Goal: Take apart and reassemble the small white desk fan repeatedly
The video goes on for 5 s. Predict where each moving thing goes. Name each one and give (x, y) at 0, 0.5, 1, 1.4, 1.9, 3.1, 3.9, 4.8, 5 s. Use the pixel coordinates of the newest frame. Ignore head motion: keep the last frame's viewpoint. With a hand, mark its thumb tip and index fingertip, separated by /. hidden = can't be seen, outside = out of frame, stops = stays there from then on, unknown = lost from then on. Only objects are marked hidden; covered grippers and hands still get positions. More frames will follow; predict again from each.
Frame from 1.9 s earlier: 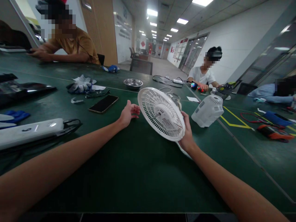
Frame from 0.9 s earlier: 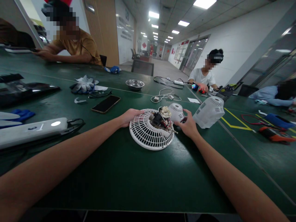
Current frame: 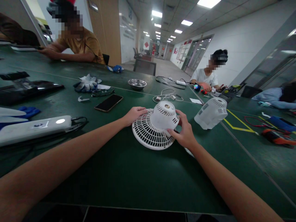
white round fan grille with motor: (154, 129) (152, 137) (152, 136) (152, 136) (151, 133) (157, 133) (158, 126) (163, 119) (158, 116)
small white vented motor cover: (165, 116) (165, 121) (165, 120) (165, 119) (164, 119) (163, 120) (171, 114) (190, 113) (192, 117)
left hand: (147, 111)/(149, 110) (157, 130)/(161, 116) (157, 126)/(159, 116) (158, 129)/(162, 116) (157, 127)/(161, 114) (158, 136)/(165, 107) (144, 104)/(147, 104) (151, 110)/(148, 111) (148, 109)/(145, 110)
right hand: (167, 130)/(174, 111) (168, 133)/(174, 109) (167, 131)/(172, 108) (166, 131)/(171, 108) (163, 131)/(173, 106) (166, 134)/(170, 111) (170, 127)/(181, 108) (185, 118)/(193, 109) (190, 121)/(197, 112)

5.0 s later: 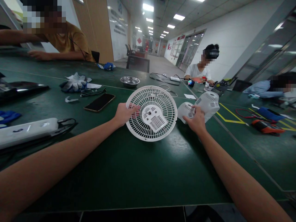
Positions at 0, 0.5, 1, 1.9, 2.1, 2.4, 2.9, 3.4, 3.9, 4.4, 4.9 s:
white round fan grille with motor: (151, 113) (150, 114) (150, 113) (151, 113) (150, 113) (150, 114) (151, 114) (151, 114) (151, 114) (154, 111) (147, 124)
small white vented motor cover: (186, 112) (185, 114) (185, 114) hidden hidden hidden (177, 108) (174, 109) stops
large white plastic housing: (207, 105) (207, 106) (214, 95) (206, 104) (207, 104) (211, 101) (204, 107) stops
left hand: (141, 107)/(138, 108) (139, 107)/(137, 108) (139, 107)/(138, 108) (139, 107)/(138, 107) (139, 107)/(137, 108) (139, 107)/(138, 108) (139, 107)/(138, 108) (139, 107)/(138, 108) (139, 107)/(138, 108) (133, 99)/(136, 106) unknown
right hand: (184, 116)/(191, 107) (199, 114)/(214, 108) (200, 105)/(215, 103) (207, 105)/(220, 101) (209, 105)/(222, 101) (210, 105)/(230, 98) (173, 116)/(181, 111) (176, 115)/(184, 122) (168, 114)/(167, 117) (167, 115)/(165, 113) (160, 127)/(166, 112)

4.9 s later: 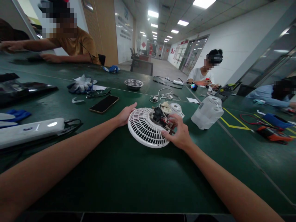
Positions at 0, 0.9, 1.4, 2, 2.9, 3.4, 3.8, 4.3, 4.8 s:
white round fan grille with motor: (150, 126) (149, 127) (149, 128) (149, 127) (149, 139) (148, 142) (149, 143) (152, 131) (154, 133)
small white vented motor cover: (176, 110) (176, 110) (176, 110) (177, 109) (159, 123) (161, 124) (161, 124) (162, 118) (157, 120)
right hand: (163, 130)/(169, 115) (174, 128)/(178, 133) (177, 120)/(179, 123) (185, 112)/(180, 110) (166, 133)/(169, 110) (167, 134)/(168, 111) (164, 135)/(167, 111) (160, 131)/(170, 106) (164, 135)/(169, 109)

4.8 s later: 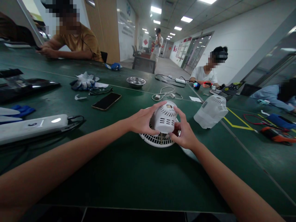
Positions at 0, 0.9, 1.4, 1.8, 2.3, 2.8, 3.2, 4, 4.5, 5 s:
white round fan grille with motor: (158, 131) (160, 132) (154, 138) (153, 137) (163, 121) (162, 117) (159, 118) stops
small white vented motor cover: (164, 118) (169, 118) (167, 120) (167, 120) (178, 107) (186, 111) (191, 113) (189, 116) hidden hidden
large white plastic housing: (211, 112) (211, 112) (211, 112) (211, 112) (211, 112) (211, 112) (211, 112) (214, 110) (201, 105) (216, 108)
left hand: (158, 134)/(166, 102) (165, 131)/(166, 105) (160, 131)/(165, 110) (160, 130)/(164, 109) (141, 97)/(149, 103) (150, 109)/(148, 110) (149, 110)/(147, 111) stops
right hand: (168, 134)/(173, 108) (165, 132)/(175, 106) (169, 134)/(173, 107) (166, 136)/(174, 106) (177, 118)/(183, 107) unknown

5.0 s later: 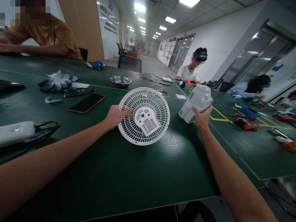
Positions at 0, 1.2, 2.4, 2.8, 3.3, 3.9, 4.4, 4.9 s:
white round fan grille with motor: (144, 117) (144, 116) (144, 119) (139, 125) (139, 125) (139, 125) (140, 126) (139, 129)
small white vented motor cover: hidden hidden hidden (162, 107) (171, 106) (171, 105) (154, 109) (151, 112)

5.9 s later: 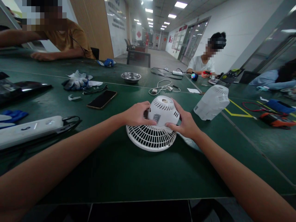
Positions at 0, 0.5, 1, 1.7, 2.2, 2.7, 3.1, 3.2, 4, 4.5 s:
white round fan grille with motor: (151, 132) (153, 128) (155, 129) (156, 128) (156, 121) (162, 109) (160, 112) (160, 113) (154, 111) (154, 111)
small white vented motor cover: (164, 113) (164, 114) (162, 115) (166, 114) (166, 106) (174, 107) (179, 108) (181, 108) (189, 109) hidden
large white plastic housing: (212, 102) (212, 102) (212, 102) (212, 102) (212, 102) (212, 102) (212, 102) (212, 102) (211, 100) (196, 94)
left hand: (157, 124)/(157, 114) (154, 119)/(160, 100) (155, 130)/(162, 96) (161, 127)/(162, 99) (144, 98)/(146, 102) (146, 100)/(146, 101) (146, 103)/(144, 103) (146, 104)/(143, 104) (144, 105)/(141, 105) (143, 105)/(141, 105)
right hand: (166, 125)/(170, 97) (165, 131)/(170, 101) (165, 131)/(167, 103) (162, 130)/(170, 100) (168, 120)/(176, 98) unknown

